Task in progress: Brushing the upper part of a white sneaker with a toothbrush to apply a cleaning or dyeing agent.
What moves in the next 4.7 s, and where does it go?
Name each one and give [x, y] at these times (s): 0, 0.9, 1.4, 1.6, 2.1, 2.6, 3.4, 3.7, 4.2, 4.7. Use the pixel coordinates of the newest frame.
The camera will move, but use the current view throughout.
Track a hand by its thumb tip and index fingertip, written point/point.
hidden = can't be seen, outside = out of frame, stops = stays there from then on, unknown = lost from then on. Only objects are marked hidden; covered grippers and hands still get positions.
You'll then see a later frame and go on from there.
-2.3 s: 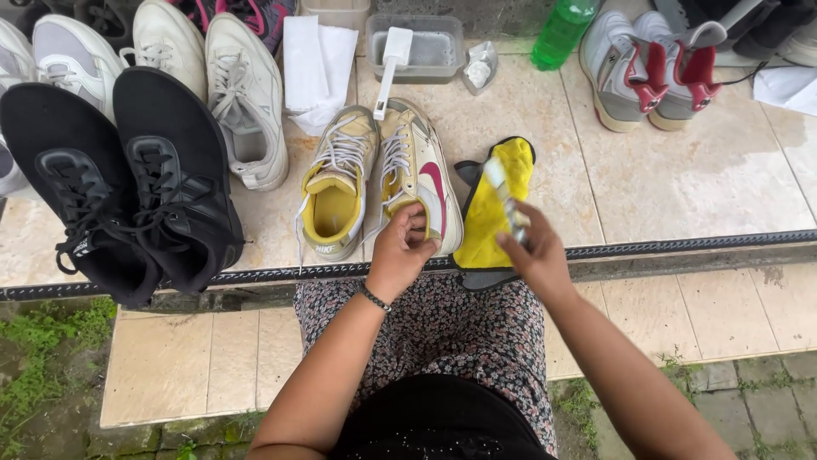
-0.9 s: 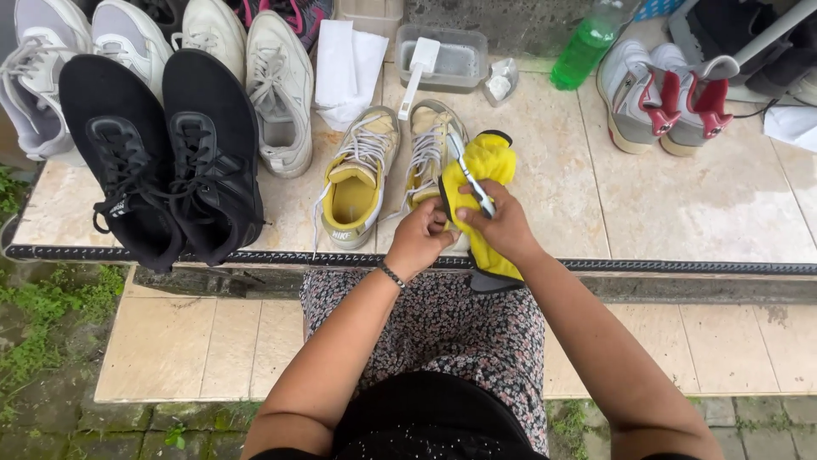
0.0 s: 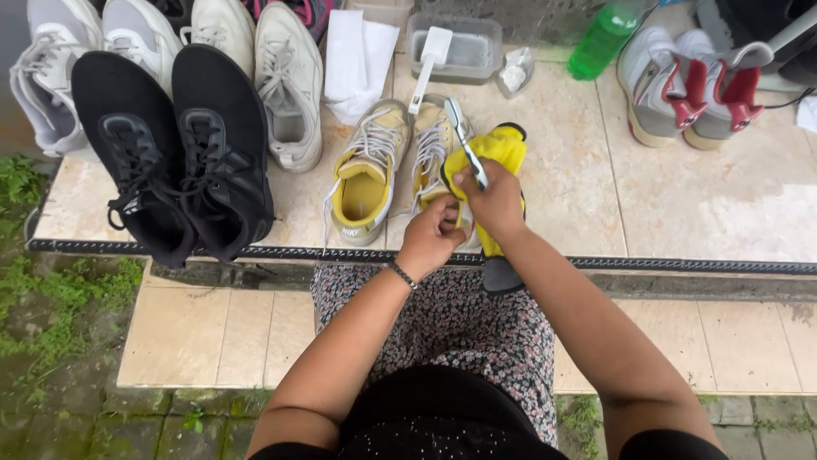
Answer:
white toothbrush: [468, 148] [499, 166] [488, 247] [478, 227] [482, 225] [479, 219] [488, 246] [490, 249] [495, 255] [491, 233]
yellow and grey cloth: [492, 192] [509, 203] [524, 201] stops
left hand: [466, 233]/[457, 202] [455, 237]/[448, 205] [451, 219]/[447, 204] [454, 219]/[450, 203] [456, 219]/[451, 205] [450, 218]/[446, 207] stops
right hand: [459, 175]/[463, 174] [480, 192]/[487, 192] [497, 282]/[491, 246] [489, 250]/[481, 220] [489, 245]/[487, 210] [496, 243]/[481, 206] [503, 270]/[487, 234] [506, 278]/[491, 241] [511, 281]/[499, 245] [508, 262]/[493, 225]

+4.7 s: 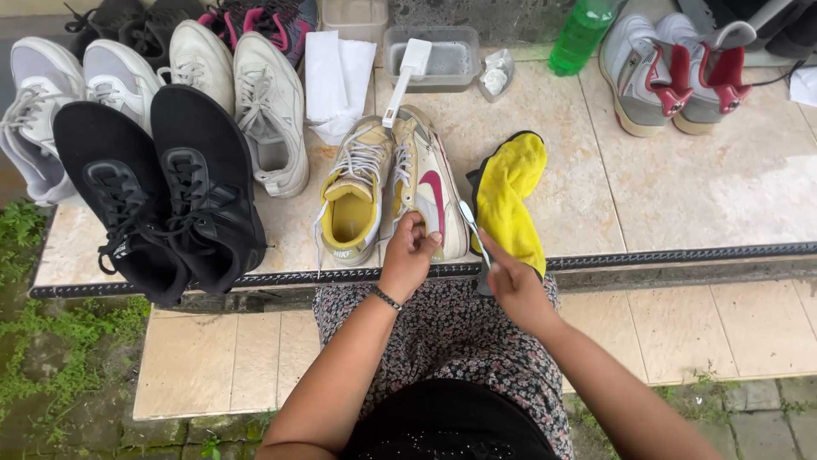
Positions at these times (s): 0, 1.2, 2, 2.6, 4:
white toothbrush: [480, 243] [468, 215] [482, 265] [483, 267] [483, 218]
white and yellow sneaker with pink swoosh: [425, 181] [424, 180] [437, 181] [438, 176] [423, 212]
left hand: [435, 232]/[431, 220] [438, 232]/[432, 221] [456, 229]/[460, 208] [447, 218]/[448, 202] [396, 170]/[408, 156]
right hand: [500, 270]/[481, 234] [492, 231]/[465, 206] [486, 300]/[490, 255] [488, 307]/[490, 262] [475, 218]/[476, 228]

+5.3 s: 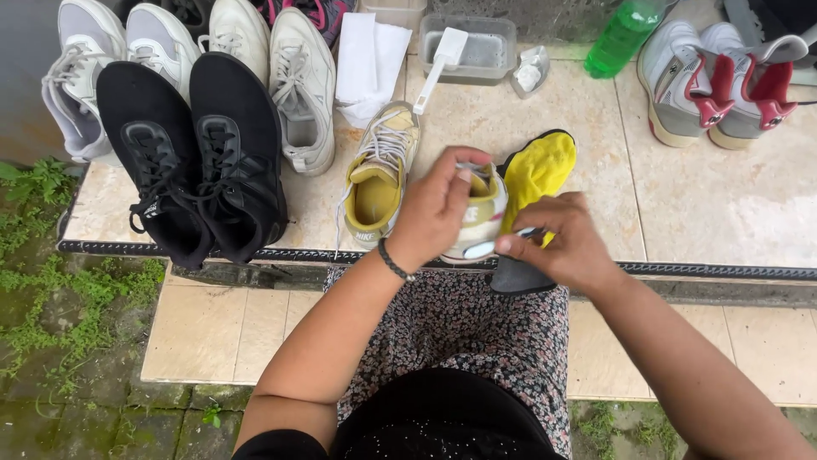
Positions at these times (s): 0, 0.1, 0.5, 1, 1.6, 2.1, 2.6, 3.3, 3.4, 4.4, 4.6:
white toothbrush: [509, 240] [529, 228] [514, 233] [501, 235] [495, 241] [501, 223] [491, 219] [486, 215] [462, 235] [481, 222] [484, 218]
white and yellow sneaker with pink swoosh: [472, 207] [468, 203] [467, 206] [467, 205] [468, 206] [454, 201] [440, 198] [435, 196] [441, 198] [441, 204] [443, 204]
left hand: [461, 173]/[486, 156] [448, 167]/[470, 152] [447, 169]/[469, 154] [447, 168]/[471, 153] [446, 166]/[473, 151] [417, 169]/[440, 154] [388, 168]/[411, 152] [377, 170]/[397, 159] [391, 170]/[410, 159] [394, 182]/[416, 172] [396, 181]/[417, 172]
right hand: [488, 245]/[509, 251] [514, 229]/[532, 238] [498, 236]/[518, 242] [482, 237]/[503, 242] [480, 242]/[502, 250] [484, 221]/[496, 235] [476, 217]/[486, 236] [469, 215]/[478, 229] [447, 234]/[465, 246] [466, 224]/[478, 232] [465, 220]/[479, 228]

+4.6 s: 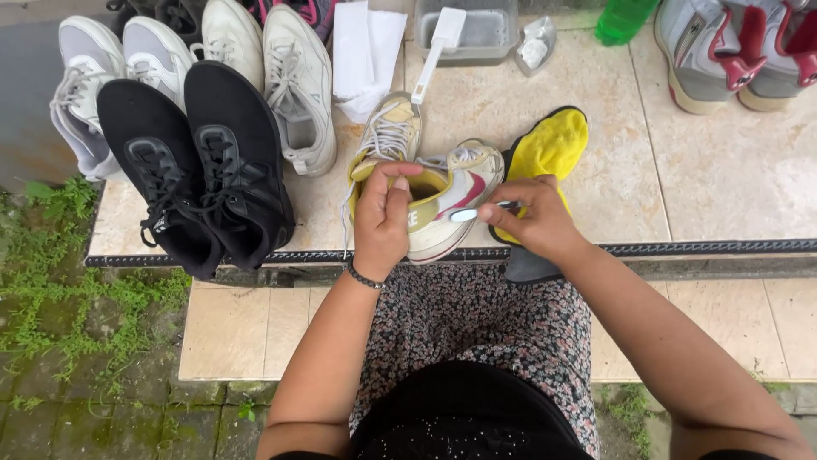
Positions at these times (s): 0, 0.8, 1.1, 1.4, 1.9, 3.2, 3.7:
white toothbrush: [493, 208] [503, 204] [504, 210] [496, 214] [511, 207] [521, 201] [487, 229]
white and yellow sneaker with pink swoosh: [447, 198] [451, 199] [456, 205] [458, 205] [458, 205] [459, 207] [464, 203]
left hand: [396, 177]/[418, 166] [402, 180]/[424, 169] [418, 190]/[441, 179] [421, 192]/[445, 179] [422, 195]/[446, 182] [418, 200]/[441, 188] [426, 195]/[450, 181]
right hand: [473, 211]/[489, 218] [483, 205]/[496, 217] [482, 210]/[498, 222] [478, 216]/[494, 224] [496, 207]/[513, 220] [507, 200]/[516, 212] [470, 231]/[488, 235]

